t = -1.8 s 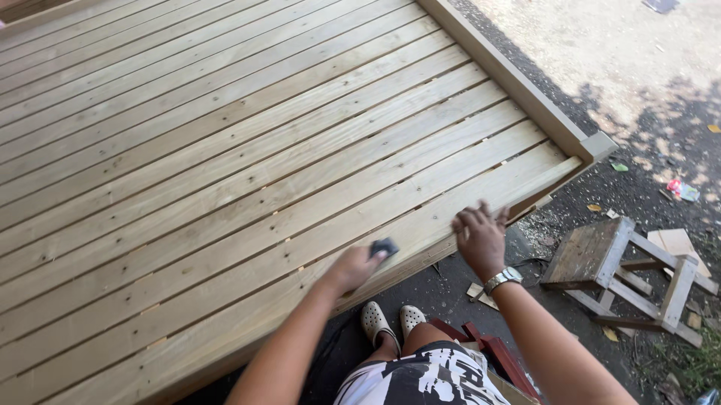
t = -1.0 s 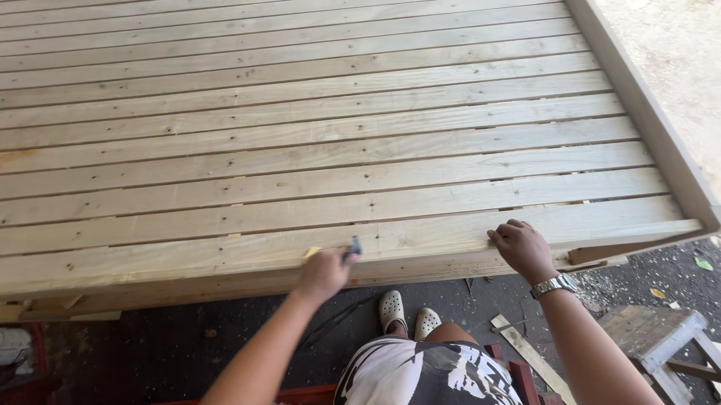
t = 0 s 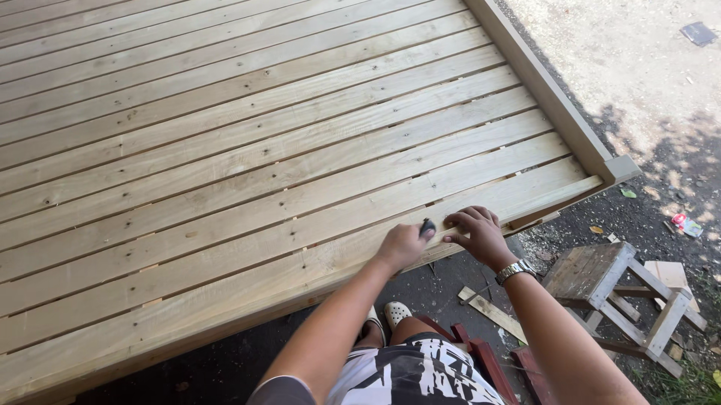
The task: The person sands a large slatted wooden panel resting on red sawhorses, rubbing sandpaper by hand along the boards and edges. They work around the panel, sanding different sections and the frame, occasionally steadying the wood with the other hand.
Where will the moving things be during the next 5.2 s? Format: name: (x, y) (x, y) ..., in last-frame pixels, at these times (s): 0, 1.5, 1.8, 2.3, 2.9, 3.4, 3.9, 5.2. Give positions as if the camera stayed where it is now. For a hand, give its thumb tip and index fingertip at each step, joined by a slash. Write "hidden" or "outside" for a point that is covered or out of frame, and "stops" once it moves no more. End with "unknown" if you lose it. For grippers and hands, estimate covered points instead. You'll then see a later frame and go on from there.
black and tan sandpaper sheet: (426, 230) (410, 203) (393, 209) (375, 215) (359, 204) (379, 224) (365, 229) (370, 227)
left hand: (428, 231)/(419, 241) (400, 182)/(412, 191) (378, 188)/(387, 187) (360, 190)/(347, 182) (403, 213)/(399, 216) (407, 241)/(408, 239) (389, 249)/(391, 250) (393, 249)/(400, 250)
right hand: (441, 241)/(447, 222) (432, 225)/(430, 215) (427, 207)/(427, 207) (407, 218)/(405, 217) (416, 213)/(413, 211) (447, 220)/(450, 220) (442, 222)/(445, 221) (435, 216)/(444, 217)

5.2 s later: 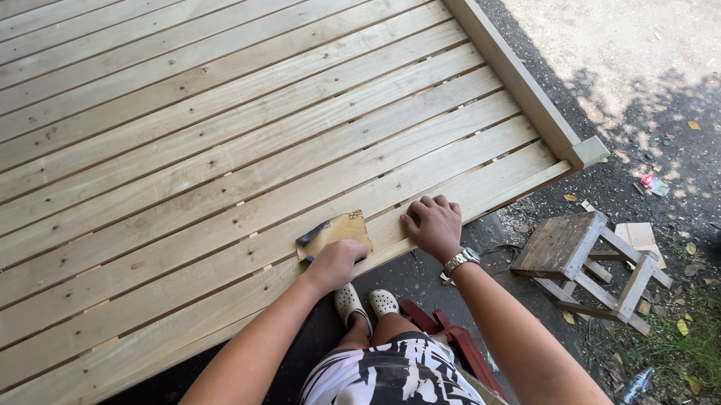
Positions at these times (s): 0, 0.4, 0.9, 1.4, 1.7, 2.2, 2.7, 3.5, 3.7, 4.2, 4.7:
black and tan sandpaper sheet: (336, 234) (341, 231) (344, 233) (359, 225) (341, 235) (307, 248) (342, 229) (350, 224) (344, 226) (328, 235) (160, 320)
left hand: (361, 256)/(368, 255) (365, 255)/(371, 255) (370, 256)/(376, 256) (379, 251)/(384, 253) (369, 258)/(374, 258) (333, 272)/(339, 274) (364, 254)/(376, 252) (374, 244)/(383, 246) (367, 248)/(377, 248) (349, 257)/(362, 251) (181, 338)/(184, 333)
right hand: (403, 217)/(412, 215) (403, 214)/(413, 216) (405, 210)/(415, 216) (405, 209)/(416, 216) (406, 209)/(416, 215) (400, 218)/(408, 222) (393, 251)/(389, 246) (404, 252)/(397, 219) (405, 251)/(397, 218) (402, 241)/(403, 234) (345, 277)/(348, 264)

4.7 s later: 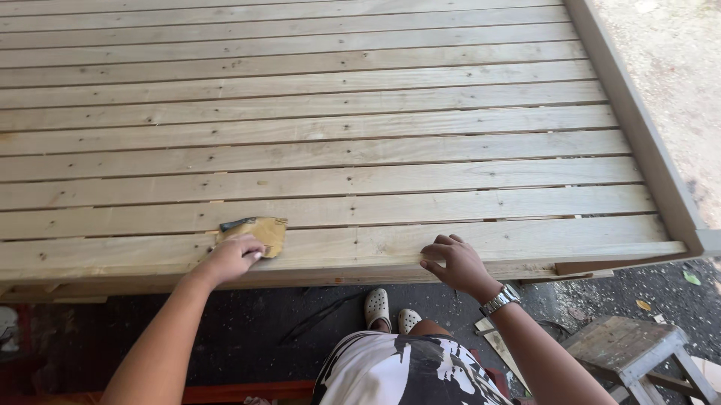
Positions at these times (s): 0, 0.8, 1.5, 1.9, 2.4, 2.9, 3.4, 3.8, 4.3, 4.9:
black and tan sandpaper sheet: (256, 235) (214, 252) (166, 269) (153, 263) (223, 245) (225, 252) (292, 244) (214, 252) (244, 242) (287, 244)
left hand: (265, 257)/(267, 255) (258, 252)/(249, 241) (209, 268)/(197, 254) (187, 258)/(185, 248) (244, 255)/(242, 243) (243, 270)/(240, 256) (304, 265)/(302, 254) (242, 258)/(240, 259) (269, 253)/(266, 245) (312, 270)/(306, 250)
right hand: (421, 264)/(425, 255) (403, 258)/(410, 256) (381, 256)/(394, 255) (343, 273)/(351, 257) (342, 273)/(353, 259) (344, 272)/(356, 259) (344, 272)/(355, 259) (404, 269)/(409, 256) (409, 266)/(421, 255) (409, 266)/(421, 255)

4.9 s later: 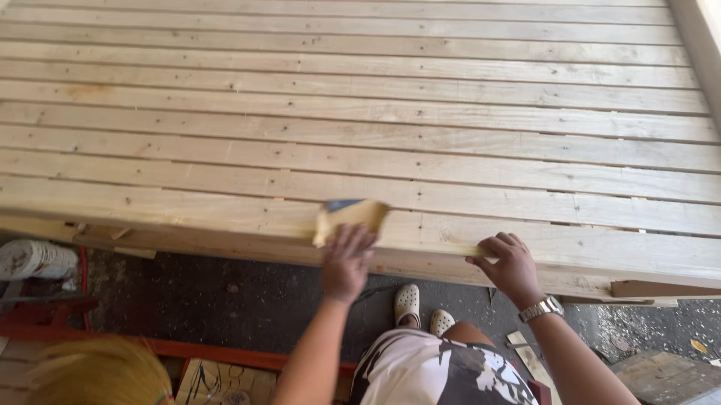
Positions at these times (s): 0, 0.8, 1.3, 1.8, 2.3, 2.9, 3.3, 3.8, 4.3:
black and tan sandpaper sheet: (350, 220) (336, 218) (478, 229) (374, 222) (334, 218) (539, 239) (448, 232) (411, 227) (539, 242)
left hand: (372, 249)/(368, 229) (347, 245)/(357, 227) (469, 255)/(490, 244) (372, 250)/(394, 236) (346, 248)/(360, 230) (527, 264)/(551, 252) (439, 251)/(468, 245) (402, 254)/(428, 244) (523, 266)/(551, 269)
right hand: (469, 260)/(482, 250) (475, 260)/(482, 249) (547, 270)/(557, 248) (535, 270)/(543, 249) (506, 269)/(511, 243) (543, 286)/(570, 252) (546, 287)/(575, 252) (545, 290)/(571, 254) (562, 294)/(596, 258)

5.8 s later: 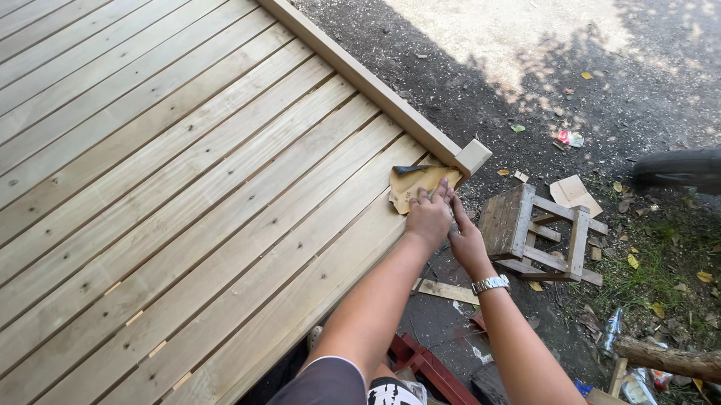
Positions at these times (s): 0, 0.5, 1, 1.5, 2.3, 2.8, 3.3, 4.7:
black and tan sandpaper sheet: (422, 187) (378, 246) (453, 249) (425, 204) (425, 219) (422, 230) (399, 248) (387, 254)
left hand: (440, 211)/(447, 186) (364, 257)/(374, 244) (366, 217)/(364, 198) (356, 222)/(356, 201) (354, 221)/(354, 200) (354, 222)/(355, 200) (344, 232)/(346, 212) (263, 317)/(268, 293)
right hand: (452, 231)/(458, 195) (428, 258)/(428, 210) (462, 239)/(479, 217) (414, 201)/(432, 181) (422, 210)/(440, 198) (423, 220)/(394, 216) (398, 238)/(373, 234) (399, 239)/(374, 231)

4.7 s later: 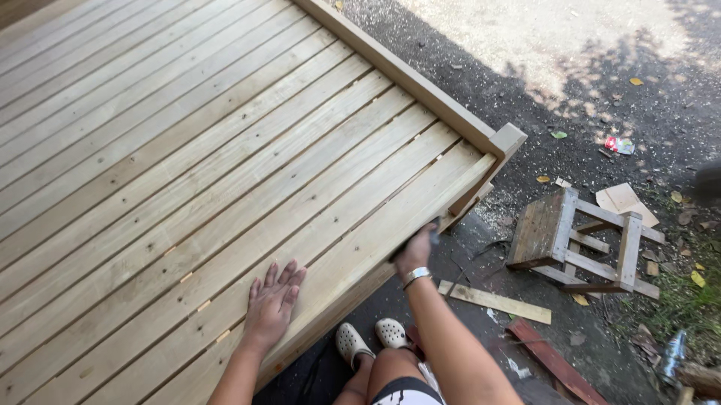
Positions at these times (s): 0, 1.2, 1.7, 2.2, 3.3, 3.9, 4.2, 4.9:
black and tan sandpaper sheet: (419, 242) (346, 302) (377, 271) (388, 268) outside outside outside outside
left hand: (298, 288)/(304, 268) (299, 288)/(307, 274) (240, 335)/(252, 323) (243, 338)/(253, 325) outside/(211, 364) outside (324, 348)/(312, 328) outside/(214, 402)
right hand: (431, 226)/(407, 220) (359, 275)/(330, 272) (375, 254)/(352, 250) (382, 257)/(365, 258) outside (343, 274)/(339, 249) (352, 279)/(346, 253) (328, 299)/(323, 277)

